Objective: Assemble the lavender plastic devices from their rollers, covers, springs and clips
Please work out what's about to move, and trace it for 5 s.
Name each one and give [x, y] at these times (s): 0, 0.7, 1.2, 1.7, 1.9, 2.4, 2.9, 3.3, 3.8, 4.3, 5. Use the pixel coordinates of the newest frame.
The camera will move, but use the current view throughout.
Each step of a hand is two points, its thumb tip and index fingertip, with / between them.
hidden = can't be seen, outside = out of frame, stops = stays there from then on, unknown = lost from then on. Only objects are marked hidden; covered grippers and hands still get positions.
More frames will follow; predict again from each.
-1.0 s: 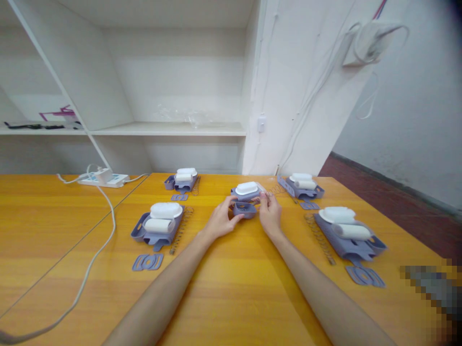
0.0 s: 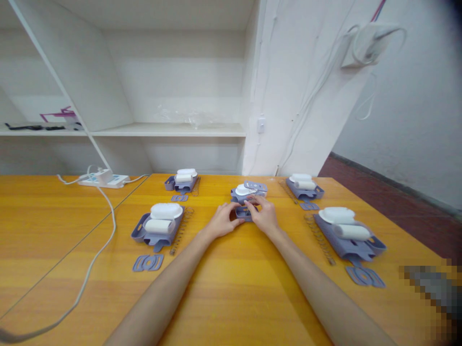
metal spring with lavender plate: [252, 192] [249, 194] [249, 192] [246, 193] [250, 191] [257, 193] [252, 188] [273, 176] [263, 182] [256, 185] [254, 188]
right hand: [247, 202]/[246, 198] [243, 207]/[242, 204] [244, 205]/[244, 199] [242, 208]/[246, 208] [243, 207]/[246, 208] [245, 206]/[245, 207] [243, 205]/[243, 206] [256, 187]/[254, 190] [249, 194]/[248, 195] [246, 199]/[245, 198] [244, 202]/[244, 202]

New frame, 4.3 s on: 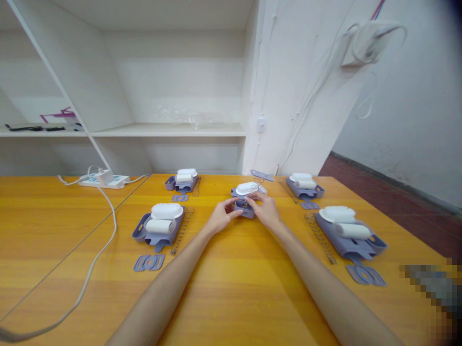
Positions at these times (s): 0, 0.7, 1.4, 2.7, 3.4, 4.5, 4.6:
lavender end cap: [245, 209] [244, 208] [244, 208] [233, 204] [220, 204] [223, 208] [223, 209]
metal spring with lavender plate: [257, 185] [255, 188] [256, 189] [252, 190] [243, 201] [240, 208] [240, 209]
left hand: [244, 212]/[242, 199] [243, 212]/[241, 200] [243, 213]/[241, 200] [227, 195]/[230, 193] [213, 188]/[222, 193] [220, 190]/[228, 194] [221, 191]/[229, 194]
right hand: [246, 198]/[246, 198] [245, 202]/[245, 201] [245, 203]/[245, 203] [244, 202]/[241, 202] [248, 208]/[253, 188] [250, 206]/[259, 191] [249, 207]/[259, 192]

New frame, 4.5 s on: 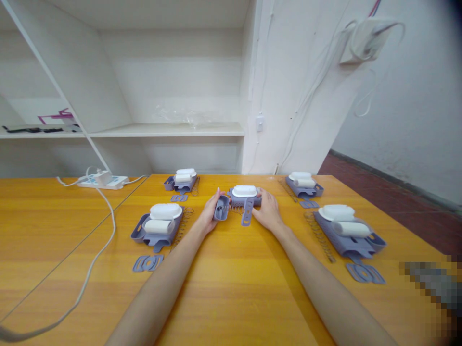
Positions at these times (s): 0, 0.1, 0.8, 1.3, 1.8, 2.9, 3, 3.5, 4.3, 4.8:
lavender device body with white oval top: [245, 196] [245, 197] [247, 197] [259, 193] [263, 190] [255, 193] [253, 196] [248, 200] [241, 204] [243, 202]
lavender end cap: [222, 208] [222, 209] [222, 208] [217, 204] [209, 204] [210, 201] [210, 201] [218, 205] stops
metal spring with lavender plate: [239, 208] [238, 209] [243, 213] [231, 196] [226, 190] [228, 193] [227, 197] [227, 204] hidden hidden
left hand: [218, 189]/[227, 194] [220, 190]/[227, 193] [220, 190]/[227, 193] [208, 189]/[215, 194] [198, 190]/[204, 198] [217, 191]/[210, 193] [216, 191]/[209, 193] [216, 191]/[220, 195] [218, 190]/[221, 194] [229, 197]/[220, 190]
right hand: [249, 205]/[257, 191] [248, 207]/[257, 191] [252, 208]/[258, 188] [262, 203]/[273, 184] [264, 201]/[276, 183] [263, 203]/[269, 184] [261, 204]/[266, 185] [260, 207]/[259, 187] [252, 211]/[250, 190] [252, 210]/[252, 189]

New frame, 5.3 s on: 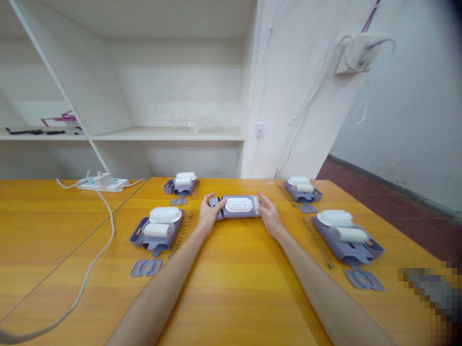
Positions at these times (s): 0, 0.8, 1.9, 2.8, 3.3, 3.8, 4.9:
left hand: [225, 199]/[216, 193] [216, 194]/[218, 200] [220, 196]/[220, 190] [226, 200]/[220, 190] [233, 210]/[222, 190] [240, 218]/[223, 190] [238, 214]/[221, 189]

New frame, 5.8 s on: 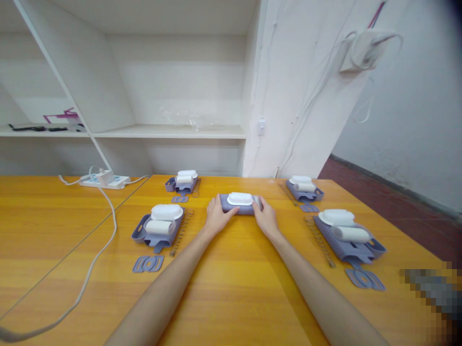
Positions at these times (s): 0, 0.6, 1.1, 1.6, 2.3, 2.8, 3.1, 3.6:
lavender device body with white oval top: [240, 204] [241, 204] [243, 204] [245, 202] [240, 196] [239, 191] [238, 187] [238, 187]
lavender end cap: [223, 203] [224, 202] [233, 212] [245, 215] [241, 209] [239, 203] [238, 198] [238, 198]
left hand: [237, 208]/[222, 194] [233, 203]/[223, 192] [224, 196]/[223, 192] [239, 215]/[240, 198] [236, 211]/[233, 215] [236, 211]/[235, 206] [236, 212]/[231, 198] [232, 208]/[229, 209]
right hand: [253, 202]/[255, 195] [258, 202]/[258, 207] [260, 200]/[260, 196] [249, 213]/[248, 195] [247, 212]/[251, 211] [247, 210]/[246, 208] [241, 215]/[245, 200] [245, 210]/[246, 204]

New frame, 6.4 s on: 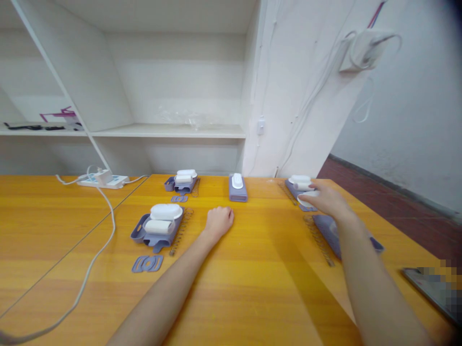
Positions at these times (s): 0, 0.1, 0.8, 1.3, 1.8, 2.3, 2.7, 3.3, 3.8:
white oval cover: hidden [294, 200] [249, 220] stops
white roller: [354, 233] [354, 233] [354, 233] [354, 233] [354, 233] [354, 233] [352, 233] [321, 218] [263, 224]

